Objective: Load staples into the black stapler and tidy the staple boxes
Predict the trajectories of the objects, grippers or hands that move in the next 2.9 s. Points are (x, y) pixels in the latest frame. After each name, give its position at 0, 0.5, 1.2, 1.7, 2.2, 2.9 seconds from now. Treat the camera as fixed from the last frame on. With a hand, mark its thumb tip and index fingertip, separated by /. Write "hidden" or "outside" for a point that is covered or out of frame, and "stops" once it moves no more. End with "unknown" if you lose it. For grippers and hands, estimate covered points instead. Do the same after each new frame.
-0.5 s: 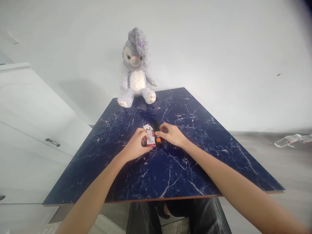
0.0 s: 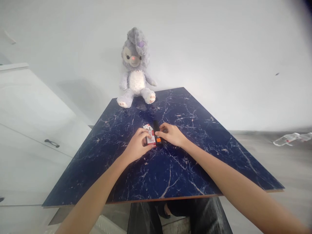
red and white staple box: (150, 135) (150, 136) (151, 136) (150, 135) (165, 126) (195, 114)
black stapler with orange accent: (157, 133) (157, 132) (157, 133) (157, 132) (169, 120) (202, 111)
left hand: (154, 146)/(150, 140) (153, 148)/(153, 137) (146, 128)/(148, 123) (153, 149)/(146, 123) (170, 136)/(161, 115) (200, 124)/(195, 109)
right hand: (156, 133)/(159, 131) (156, 133)/(159, 131) (156, 133)/(158, 131) (156, 133)/(159, 132) (171, 121)/(171, 123) (205, 110)/(202, 112)

